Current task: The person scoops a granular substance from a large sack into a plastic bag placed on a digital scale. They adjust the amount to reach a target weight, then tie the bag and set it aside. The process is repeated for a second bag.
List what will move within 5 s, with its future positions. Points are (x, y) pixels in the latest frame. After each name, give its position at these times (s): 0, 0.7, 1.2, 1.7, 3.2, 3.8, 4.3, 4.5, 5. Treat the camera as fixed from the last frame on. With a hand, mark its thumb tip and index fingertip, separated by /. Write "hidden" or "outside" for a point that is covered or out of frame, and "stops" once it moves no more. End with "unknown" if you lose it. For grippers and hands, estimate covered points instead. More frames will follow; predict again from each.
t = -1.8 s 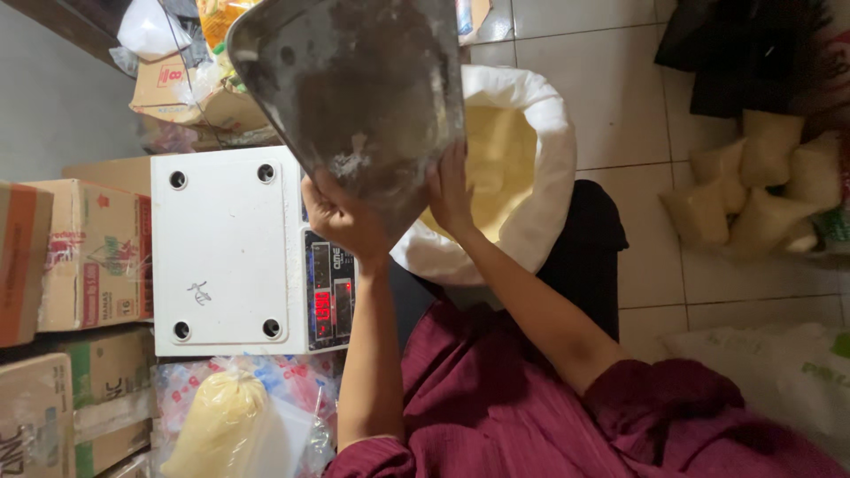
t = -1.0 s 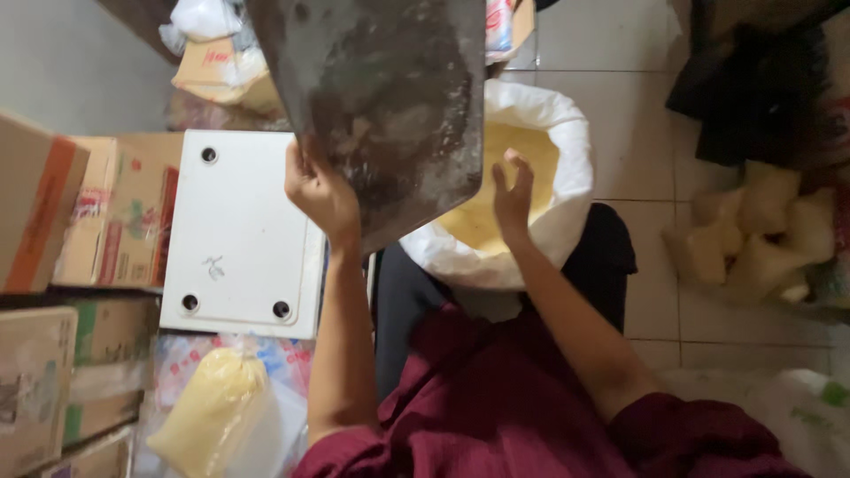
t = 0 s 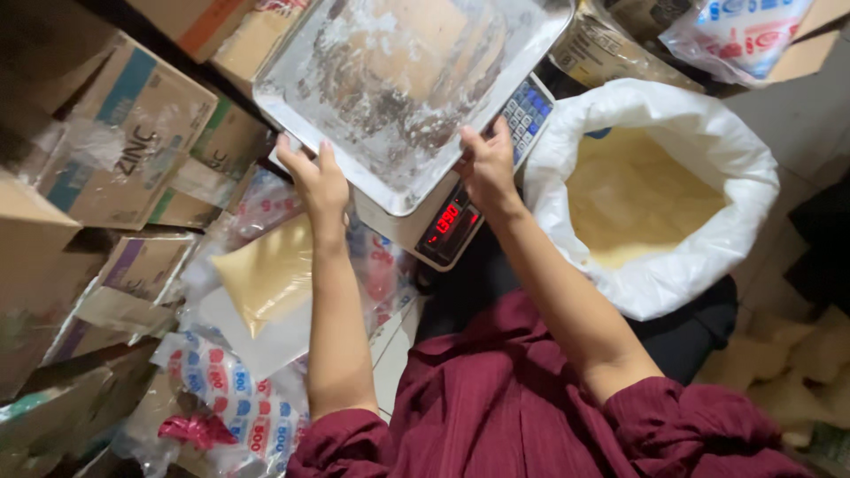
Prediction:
metal scale tray: (414, 64) (389, 101) (387, 105) (387, 104) (390, 100) (391, 103) stops
tied bag of yellow granules: (270, 272) (270, 272) (270, 272) (270, 272) (270, 272) (270, 272) (270, 272) (270, 272) (284, 260)
left hand: (325, 141)/(289, 129) (331, 191)/(291, 177) (330, 199)/(288, 182) (346, 209)/(322, 205) (390, 232)/(358, 223) (401, 241)/(375, 231) (382, 263)/(353, 245) (383, 261)/(352, 243) (227, 281)/(220, 287)
right hand: (463, 130)/(472, 109) (433, 146)/(440, 134) (434, 155)/(441, 142) (466, 119)/(486, 84) (502, 28)/(490, 29) (539, 39)/(541, 42) (567, 77)/(569, 69) (542, 85)/(542, 78) (356, 262)/(346, 230)

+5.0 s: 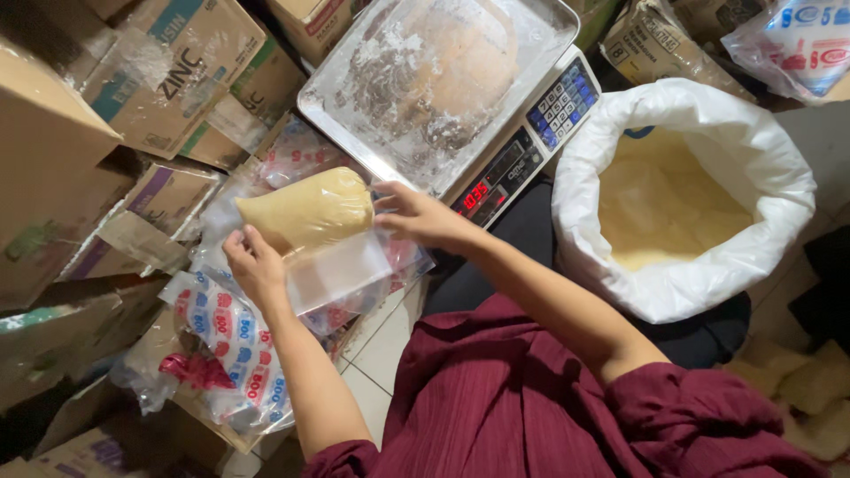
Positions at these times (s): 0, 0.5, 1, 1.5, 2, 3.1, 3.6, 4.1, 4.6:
tied bag of yellow granules: (305, 212) (294, 220) (276, 212) (309, 227) (298, 217) (397, 93) (402, 61) (403, 75) (403, 75)
left hand: (248, 225)/(239, 231) (235, 225)/(255, 214) (227, 254)/(258, 202) (251, 262)/(279, 212) (245, 257)/(276, 206) (351, 95)/(333, 92) (368, 69)/(348, 87) (353, 98)/(312, 84) (345, 122)/(308, 109)
right hand: (380, 222)/(373, 190) (339, 252)/(331, 180) (477, 127)/(542, 101) (484, 131)/(497, 123) (534, 107)/(538, 115) (476, 65)/(475, 31) (455, 26)/outside (485, 36)/(493, 11) (572, 54)/(574, 38)

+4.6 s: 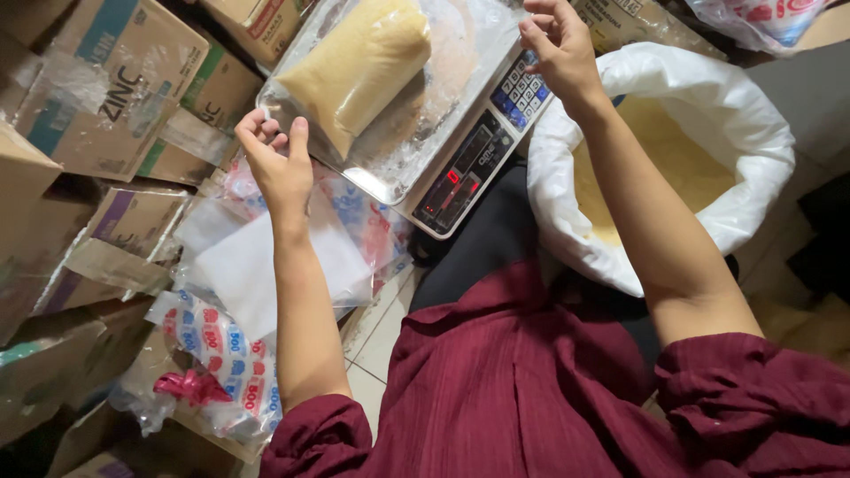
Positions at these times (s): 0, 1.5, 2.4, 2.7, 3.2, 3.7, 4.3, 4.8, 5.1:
left hand: (301, 120)/(263, 110) (303, 170)/(273, 156) (340, 175)/(303, 150) (372, 78)/(318, 34) (363, 76)/(320, 41) (336, 147)/(303, 121) (286, 186)/(268, 170) (266, 200)/(254, 189) (245, 212)/(230, 201)
right hand: (524, 25)/(525, 8) (551, 77)/(560, 50) (568, 112)/(553, 80) stops

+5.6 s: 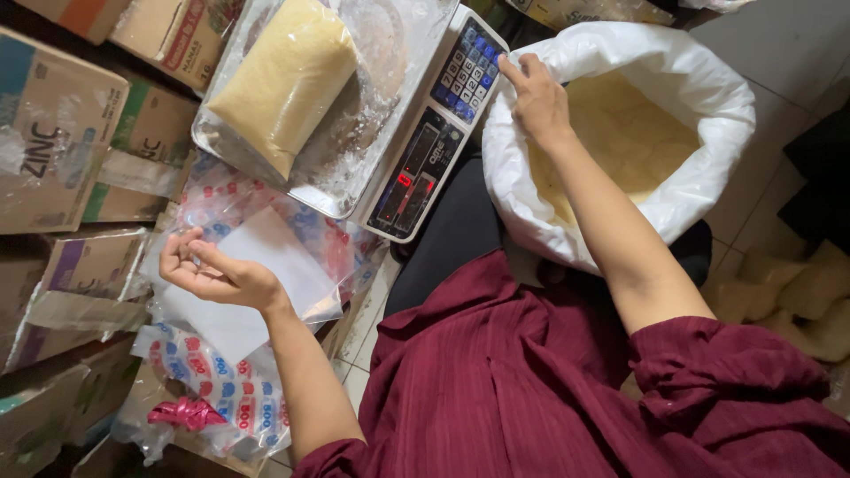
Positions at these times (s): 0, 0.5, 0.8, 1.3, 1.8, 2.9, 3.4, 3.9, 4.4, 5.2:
empty clear plastic bag: hidden hidden (240, 288) (245, 288) (244, 289) (257, 292) (286, 289) (497, 244) (572, 219) (595, 242)
left hand: (191, 245)/(178, 235) (286, 222)/(261, 218) (338, 244)/(313, 235) (304, 258)/(303, 265) (311, 264)/(313, 272) (335, 266)/(300, 262) (364, 257)/(342, 251) (548, 256)/(521, 235) (534, 211)/(547, 220) (552, 188)/(553, 206)
right hand: (522, 93)/(498, 59) (524, 97)/(501, 61) (493, 136)/(492, 112) (337, 262)/(320, 244) (316, 249)/(322, 237) (340, 243)/(343, 245) (379, 232)/(390, 230) (532, 253)/(560, 256) (611, 237)/(624, 257) (683, 237)/(674, 229)

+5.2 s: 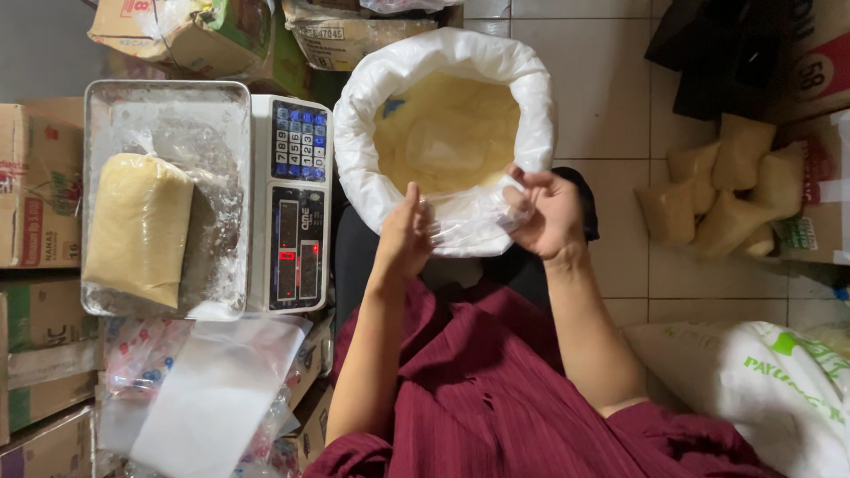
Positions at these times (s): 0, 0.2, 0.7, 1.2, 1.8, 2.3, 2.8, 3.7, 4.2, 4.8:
empty clear plastic bag: (465, 216) (460, 190) (421, 152) (321, 181) (327, 202) (325, 205) (325, 208) (323, 210) (333, 213) (342, 213)
left hand: (414, 188)/(426, 203) (463, 215)/(421, 169) (408, 181)/(421, 175) (313, 227)/(316, 166) (323, 244)/(324, 192) (323, 245)/(325, 197) (318, 246)/(321, 200) (317, 252)/(315, 200) (330, 253)/(330, 201) (337, 255)/(338, 203)
right hand: (528, 176)/(517, 173) (504, 177)/(510, 169) (445, 172)/(451, 130) (438, 176)/(430, 164) (447, 189)/(440, 186) (444, 191)/(439, 188) (449, 185)/(446, 179) (435, 183)/(433, 180) (441, 181)/(443, 190) (472, 196)/(475, 199)

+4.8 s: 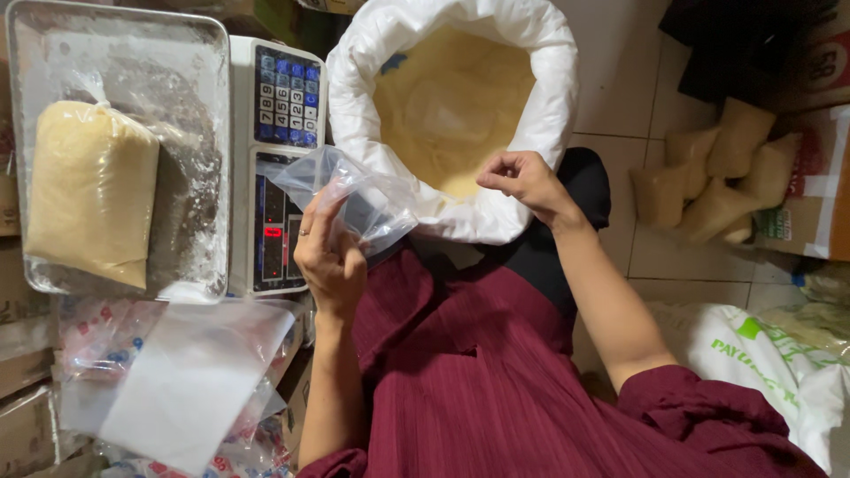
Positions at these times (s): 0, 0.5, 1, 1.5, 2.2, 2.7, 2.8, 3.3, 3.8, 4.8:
empty clear plastic bag: (345, 197) (349, 202) (340, 208) (325, 212) (327, 204) (326, 201) (327, 202) (324, 199) (321, 196) (331, 195)
translucent plastic scoop: (456, 114) (456, 114) (456, 114) (456, 114) (456, 114) (456, 114) (456, 114) (456, 114) (452, 83) (412, 135)
left hand: (337, 243)/(342, 186) (342, 249)/(346, 190) (328, 249)/(332, 197) (315, 248)/(315, 204) (317, 250)/(317, 196) (316, 240)/(313, 192) (316, 239)/(315, 191) (313, 238)/(310, 187) (313, 238)/(309, 186) (324, 234)/(322, 183)
right hand: (481, 179)/(483, 182) (483, 226)/(479, 235) (465, 187)/(461, 170) (413, 165)/(421, 167) (466, 98)/(451, 33) (462, 73)/(446, 34) (465, 69)/(442, 26) (467, 90)/(494, 19) (447, 116)/(480, 45) (414, 153)/(428, 116)

